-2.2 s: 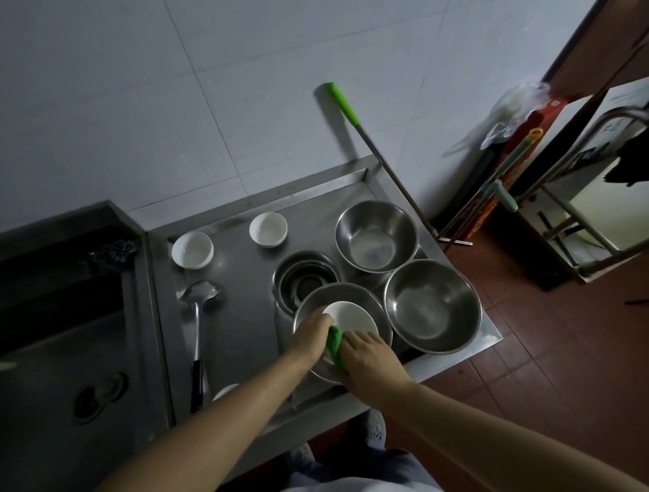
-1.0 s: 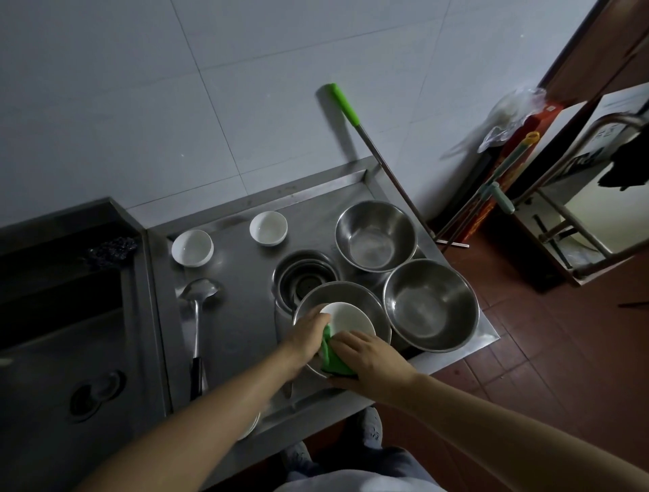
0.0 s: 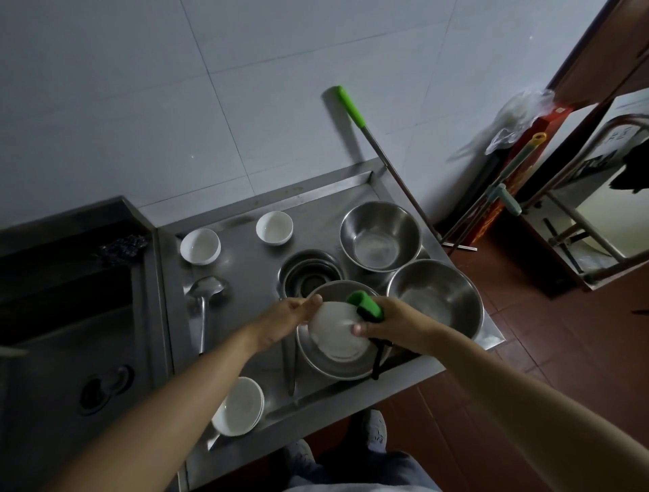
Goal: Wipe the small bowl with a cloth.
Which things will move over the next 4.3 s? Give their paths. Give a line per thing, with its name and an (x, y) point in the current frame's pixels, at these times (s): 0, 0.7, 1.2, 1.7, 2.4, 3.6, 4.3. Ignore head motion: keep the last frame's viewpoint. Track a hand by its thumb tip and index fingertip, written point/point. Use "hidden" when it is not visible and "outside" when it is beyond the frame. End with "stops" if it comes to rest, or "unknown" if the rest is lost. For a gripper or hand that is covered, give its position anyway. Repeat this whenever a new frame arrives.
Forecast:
small white bowl: (338, 331) (343, 311) (344, 307) (352, 313) (336, 302) (334, 319) (325, 313)
green and black cloth: (370, 314) (372, 294) (366, 295) (379, 331) (362, 298) (359, 291) (362, 343)
left hand: (322, 297)/(325, 319) (340, 287)/(348, 295) (334, 271)/(340, 279) (346, 279)/(353, 282) (318, 287)/(333, 287) (309, 300)/(326, 300) (332, 344)/(333, 333)
right hand: (353, 330)/(351, 320) (384, 276)/(359, 270) (371, 283)/(360, 277) (373, 290)/(357, 302) (361, 314)/(362, 292) (365, 299)/(360, 284) (345, 314)/(349, 319)

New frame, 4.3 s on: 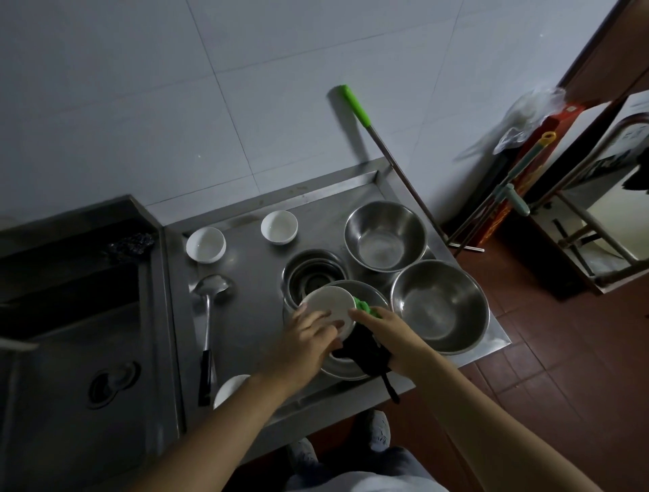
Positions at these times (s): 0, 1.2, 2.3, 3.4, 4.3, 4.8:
small white bowl: (329, 312) (249, 397) stops
small white bowl: (280, 227) (280, 227) (280, 227) (282, 229) (236, 306) (229, 313)
green and black cloth: (364, 343) (307, 372) (339, 291) (350, 278) (266, 272) (234, 343)
left hand: (334, 344)/(335, 333) (209, 418)/(213, 400) (248, 300)/(251, 297) (272, 239)/(267, 232) (220, 320)/(206, 304) (213, 334)/(203, 313)
right hand: (347, 314)/(351, 319) (291, 359)/(299, 358) (336, 291)/(336, 280) (351, 276)/(351, 263) (279, 298)/(258, 266) (231, 392)/(208, 341)

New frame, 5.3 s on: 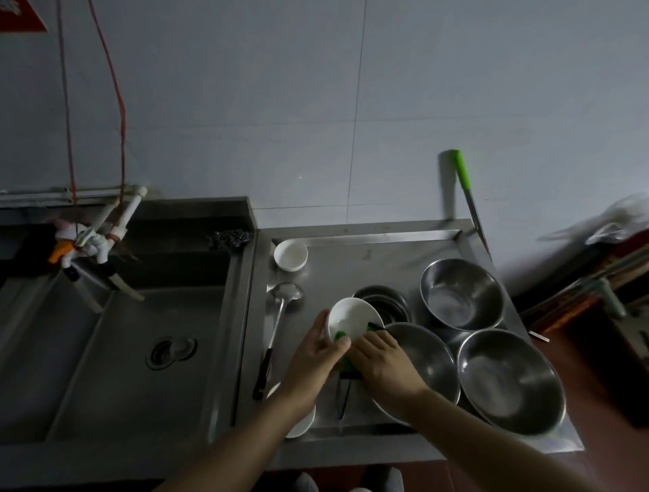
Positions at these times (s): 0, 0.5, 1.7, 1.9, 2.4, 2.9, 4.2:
small white bowl: (354, 323) (371, 324) (378, 322) (363, 359) (376, 334) (375, 326) (388, 303)
green and black cloth: (350, 354) (366, 353) (367, 348) (380, 376) (410, 324) (402, 321) (408, 308)
left hand: (345, 337)/(337, 312) (354, 323)/(364, 304) (363, 330)/(371, 318) (349, 342)/(356, 346) (355, 318)/(360, 322) (371, 316)/(368, 320) (370, 294)/(379, 293)
right hand: (348, 367)/(343, 349) (369, 359)/(362, 349) (366, 364)/(370, 348) (378, 384)/(369, 378) (388, 326)/(375, 323) (422, 297)/(390, 301) (417, 304)/(411, 285)

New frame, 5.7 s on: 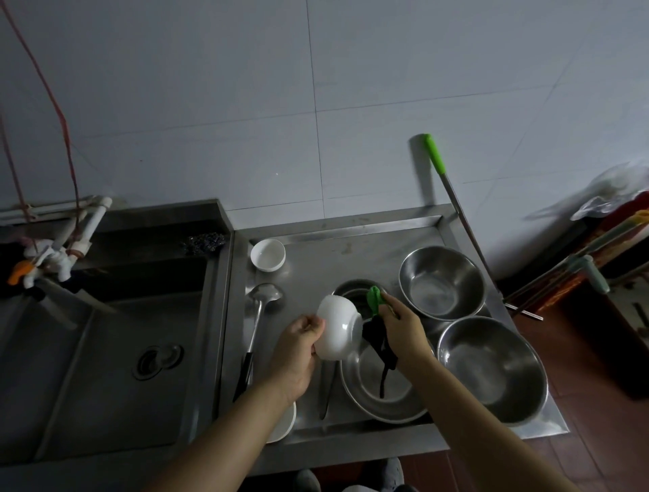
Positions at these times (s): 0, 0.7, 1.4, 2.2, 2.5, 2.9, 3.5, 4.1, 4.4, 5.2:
small white bowl: (338, 328) (311, 357) (276, 402) (274, 406) (275, 414) stops
small white bowl: (268, 255) (268, 255) (268, 255) (268, 255) (268, 255) (268, 255) (268, 255) (279, 260) (296, 275) (350, 322)
green and black cloth: (377, 325) (347, 375) (330, 401) (343, 396) (350, 372) (340, 327) (314, 295) (324, 301) (346, 303) (364, 342)
left hand: (323, 317)/(322, 324) (281, 366)/(272, 345) (241, 422)/(243, 406) (242, 411)/(236, 402) (253, 372)/(255, 371) (253, 297)/(256, 298) (257, 259)/(253, 259) (264, 267)/(265, 257) (279, 279)/(283, 269) (336, 327)/(337, 315)
right hand: (381, 307)/(378, 294) (329, 361)/(332, 359) (309, 384)/(320, 386) (337, 382)/(337, 381) (345, 355)/(342, 360) (335, 320)/(334, 319) (313, 289)/(323, 277) (334, 291)/(330, 277) (355, 290)/(357, 285) (352, 378)/(347, 339)

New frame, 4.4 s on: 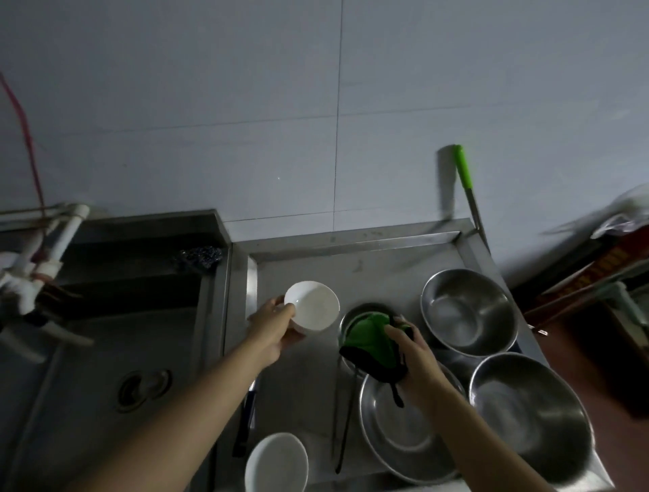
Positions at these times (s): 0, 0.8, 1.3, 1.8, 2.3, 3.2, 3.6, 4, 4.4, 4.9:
small white bowl: (311, 306) (386, 379) (374, 415) (378, 433) (389, 399) (385, 419) (386, 446) (399, 417) (400, 381) (398, 387)
green and black cloth: (374, 346) (405, 407) (386, 440) (376, 473) (389, 437) (402, 441) (402, 461) (391, 447) (407, 409) (406, 417)
left hand: (292, 313)/(295, 299) (370, 387)/(369, 368) (352, 397)/(368, 388) (366, 425)/(392, 403) (372, 389)/(385, 379) (373, 410)/(391, 378) (369, 429)/(399, 405) (371, 419)/(387, 411) (384, 394)/(387, 371) (380, 388)/(394, 376)
right hand: (385, 332)/(385, 323) (395, 457)/(381, 399) (389, 466)/(381, 448) (387, 470)/(382, 465) (369, 470)/(369, 434) (400, 471)/(388, 459) (406, 482)/(395, 470) (387, 474)/(386, 457) (397, 438)/(393, 419) (405, 443)/(395, 422)

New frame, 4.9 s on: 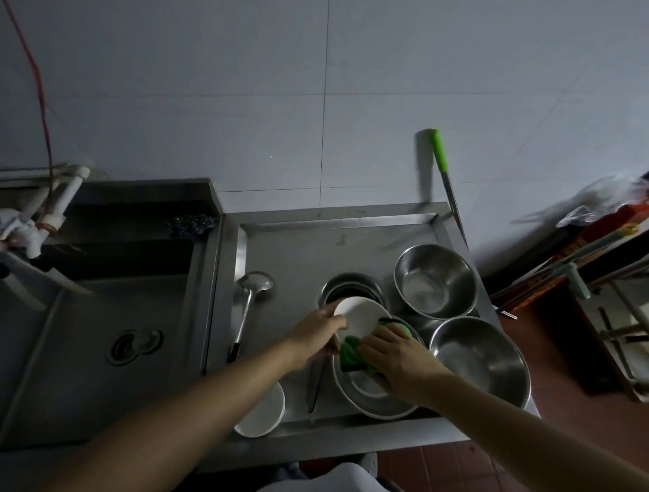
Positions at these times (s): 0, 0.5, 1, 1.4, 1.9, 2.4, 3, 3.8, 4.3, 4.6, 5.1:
small white bowl: (360, 325) (351, 354) (349, 360) (343, 356) (349, 341) (358, 343) (361, 329) (372, 316) (361, 307) (373, 309) (367, 311)
green and black cloth: (365, 349) (365, 370) (362, 382) (355, 375) (367, 362) (396, 330) (376, 303) (396, 306) (389, 309) (411, 296) (397, 308)
left hand: (345, 325)/(357, 316) (348, 335)/(372, 323) (343, 343)/(357, 341) (335, 340)/(347, 343) (335, 325)/(348, 331) (356, 322)/(350, 328) (362, 298)/(374, 305) (362, 296)/(371, 303) (349, 287)/(361, 290) (346, 286)/(366, 289) (354, 289)/(367, 296)
right hand: (362, 369)/(356, 354) (368, 381)/(358, 377) (364, 395)/(353, 383) (352, 421)/(329, 382) (353, 386)/(351, 370) (378, 338)/(374, 331) (382, 309)/(374, 289) (406, 294)/(384, 287) (381, 321)/(388, 291) (416, 293)/(397, 287) (391, 317)/(390, 294)

